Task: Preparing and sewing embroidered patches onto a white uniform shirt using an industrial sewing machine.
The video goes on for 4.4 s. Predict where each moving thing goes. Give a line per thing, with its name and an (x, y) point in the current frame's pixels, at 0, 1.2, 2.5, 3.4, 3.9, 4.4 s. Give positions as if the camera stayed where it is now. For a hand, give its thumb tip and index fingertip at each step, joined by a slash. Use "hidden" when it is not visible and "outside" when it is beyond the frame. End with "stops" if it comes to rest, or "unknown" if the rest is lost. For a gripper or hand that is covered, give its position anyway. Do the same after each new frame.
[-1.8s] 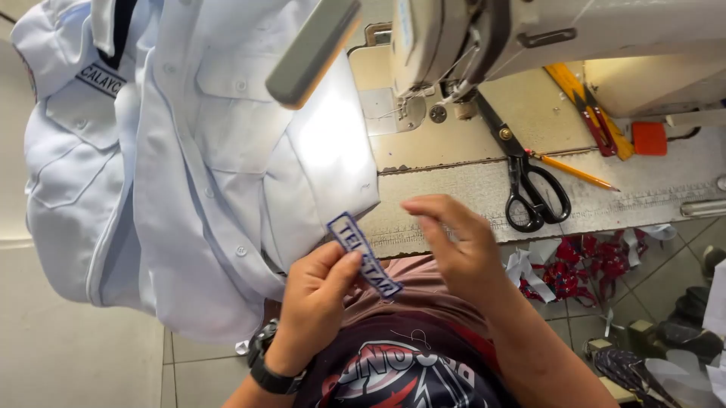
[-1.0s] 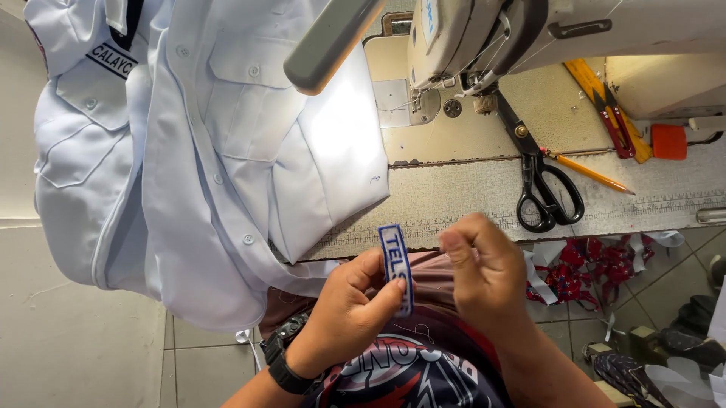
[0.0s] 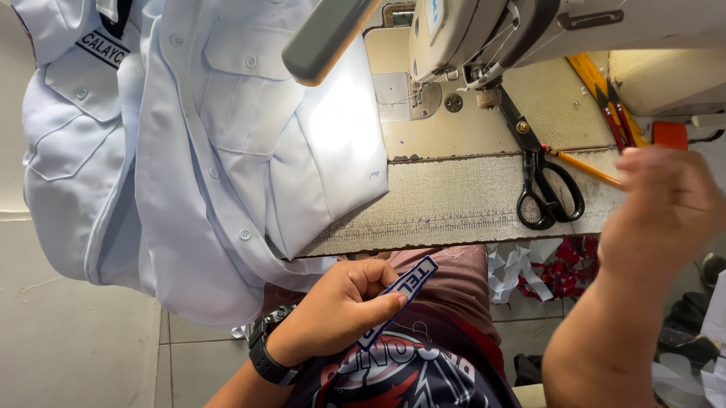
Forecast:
left hand: (405, 296)/(387, 307) (409, 295)/(392, 310) (412, 304)/(392, 315) (412, 290)/(411, 302) (410, 295)/(422, 288) (403, 287)/(420, 280)
right hand: (651, 157)/(623, 169) (479, 249)/(469, 268) (576, 210)/(543, 252) (438, 277)/(440, 267) (490, 248)/(488, 259) (471, 267)/(472, 265)

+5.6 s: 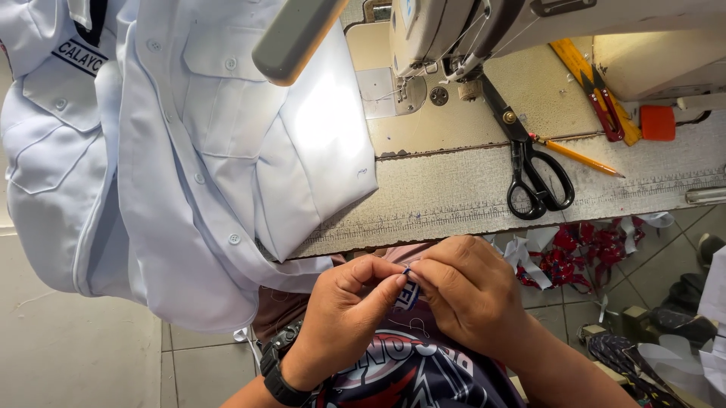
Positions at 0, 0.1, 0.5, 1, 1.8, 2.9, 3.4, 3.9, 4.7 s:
blue-bordered TELSTAR name patch: (406, 291) (405, 293) (400, 277) (390, 264) (389, 275) (387, 265) (392, 279) (394, 279) (410, 284)
left hand: (403, 279)/(405, 281) (403, 278)/(403, 284) (393, 268)/(398, 273) (383, 255)/(385, 264) (380, 251)/(384, 258) (381, 253)/(371, 259) (392, 261)/(385, 267) (390, 262)/(394, 269) (411, 267)/(411, 266)
right hand: (420, 276)/(417, 267) (418, 275)/(419, 267) (415, 277)/(421, 255) (456, 281)/(453, 290) (410, 262)/(409, 266) (423, 249)/(424, 253) (423, 243)/(424, 240) (457, 241)/(456, 253) (589, 118)/(602, 110)

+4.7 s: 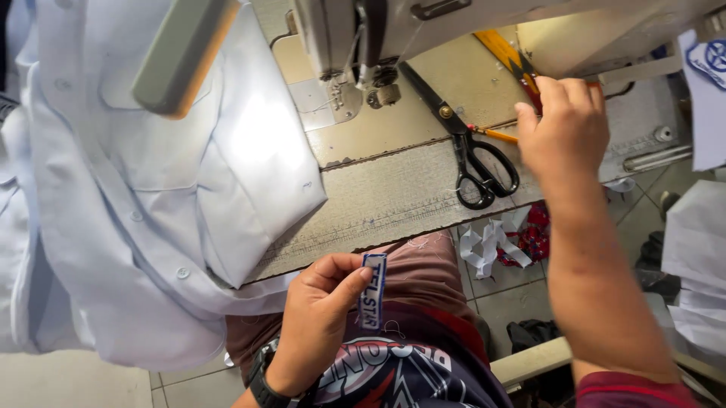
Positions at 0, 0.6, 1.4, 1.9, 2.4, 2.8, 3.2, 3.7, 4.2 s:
blue-bordered TELSTAR name patch: (371, 291) (369, 280) (371, 297) (367, 298) (371, 304) (374, 301) (379, 277) (372, 281) (353, 264)
red-handled thread snips: (529, 82) (412, 258) (404, 266) (398, 271) (388, 282) (389, 284) (388, 270) (390, 266) (360, 322)
left hand: (369, 274)/(370, 272) (366, 265)/(373, 260) (373, 278)/(385, 263) (367, 280)/(379, 265) (372, 288)/(384, 270) (372, 291)/(385, 279) (366, 271)/(370, 272) (350, 268)/(351, 266) (344, 262)/(335, 273)
right hand: (526, 103)/(536, 94) (422, 278)/(419, 239) (416, 272)/(408, 246) (411, 280)/(407, 244) (399, 286)/(401, 264) (401, 290)/(397, 267) (381, 286)/(387, 242) (380, 274)/(374, 247) (363, 300)/(368, 277)

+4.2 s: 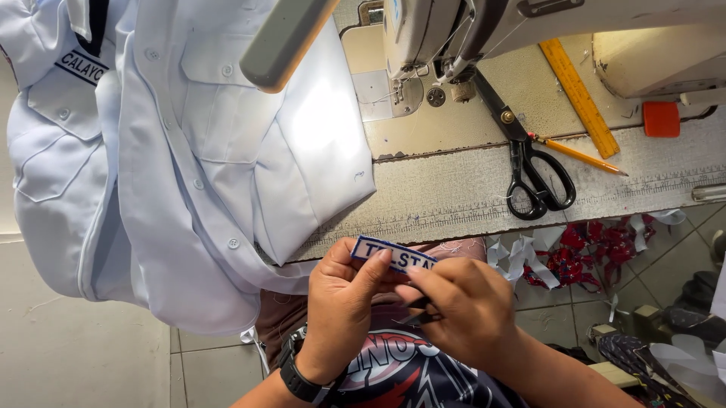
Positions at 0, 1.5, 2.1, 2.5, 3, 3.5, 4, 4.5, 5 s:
blue-bordered TELSTAR name patch: (397, 257) (370, 268) (368, 263) (367, 260) (346, 265) (341, 271) (370, 257) (376, 262) (406, 248)
red-handled thread snips: (423, 311) (452, 262) (503, 230) (462, 274) (477, 267) (478, 258) (445, 264) (484, 252) (464, 258)
left hand: (387, 255)/(376, 264) (390, 265)/(395, 270) (381, 263)/(392, 276) (377, 258)/(383, 268) (391, 262)/(393, 279) (386, 259)/(384, 272) (363, 244)/(390, 264) (374, 250)/(395, 276) (311, 226)/(322, 196)
right hand: (405, 294)/(413, 271) (415, 268)/(407, 266) (468, 229)/(464, 240) (421, 273)/(424, 262) (449, 255)/(447, 277) (461, 246)/(454, 266) (419, 265)/(403, 266) (459, 239)/(455, 252) (433, 268)/(435, 271)

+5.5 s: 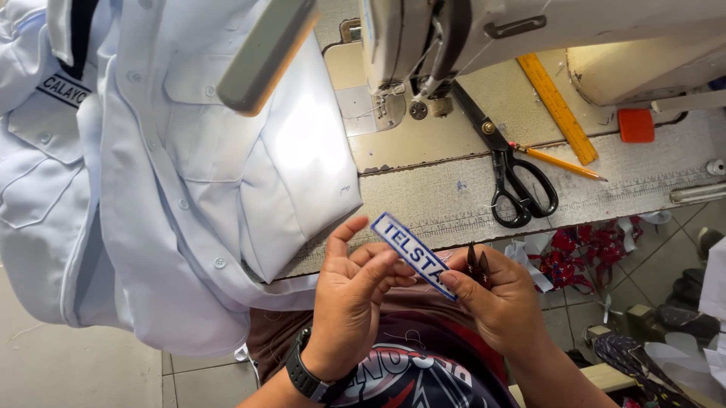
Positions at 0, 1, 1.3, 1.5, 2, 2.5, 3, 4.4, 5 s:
blue-bordered TELSTAR name patch: (415, 256) outside (705, 167) (692, 153) (671, 160) stops
blue-bordered TELSTAR name patch: hidden hidden hidden hidden hidden outside (475, 267) (395, 275) (412, 279)
red-handled thread snips: (478, 267) outside outside outside outside outside (533, 289) (537, 263) (468, 301)
left hand: (390, 255)/(368, 224) (458, 248)/(457, 232) (450, 220)/(449, 204) (452, 217)/(451, 200) (452, 242)/(450, 226) (439, 254)/(441, 241) (474, 271)/(466, 280) (394, 282)/(383, 301) (416, 299)/(401, 315)
right hand: (444, 275)/(447, 277) outside (711, 188)/(715, 192) (696, 186)/(704, 183) unknown

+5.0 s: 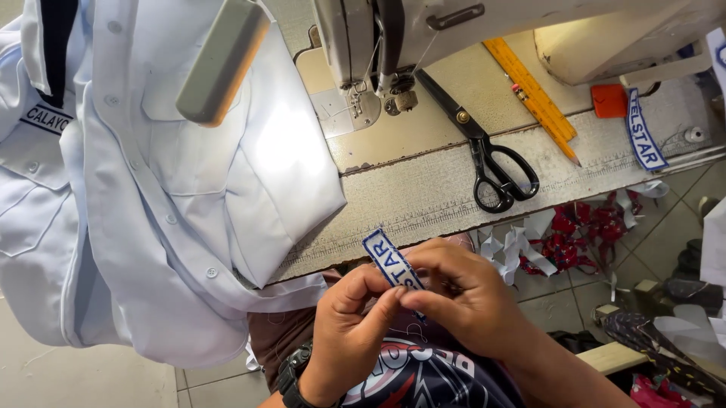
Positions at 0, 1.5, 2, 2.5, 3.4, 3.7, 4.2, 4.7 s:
blue-bordered TELSTAR name patch: (395, 270) (410, 291) (400, 305) (397, 305) (392, 299) (389, 298) stops
red-handled thread snips: (450, 286) (480, 259) (469, 264) (484, 252) (442, 289) (444, 292) (447, 295) (521, 235)
left hand: (400, 289)/(387, 306) (410, 310)/(396, 319) (400, 302)/(379, 322) (399, 303)/(370, 323) (403, 304)/(390, 321) (403, 298)/(393, 322) (400, 300)/(385, 323) (397, 302)/(387, 324)
right hand: (413, 293)/(410, 272) (475, 247)/(458, 233) (437, 249)/(434, 260) (449, 244)/(449, 263) (406, 284)/(410, 291) (405, 289)/(401, 270) (412, 287)/(413, 273) (495, 213)/(491, 225)

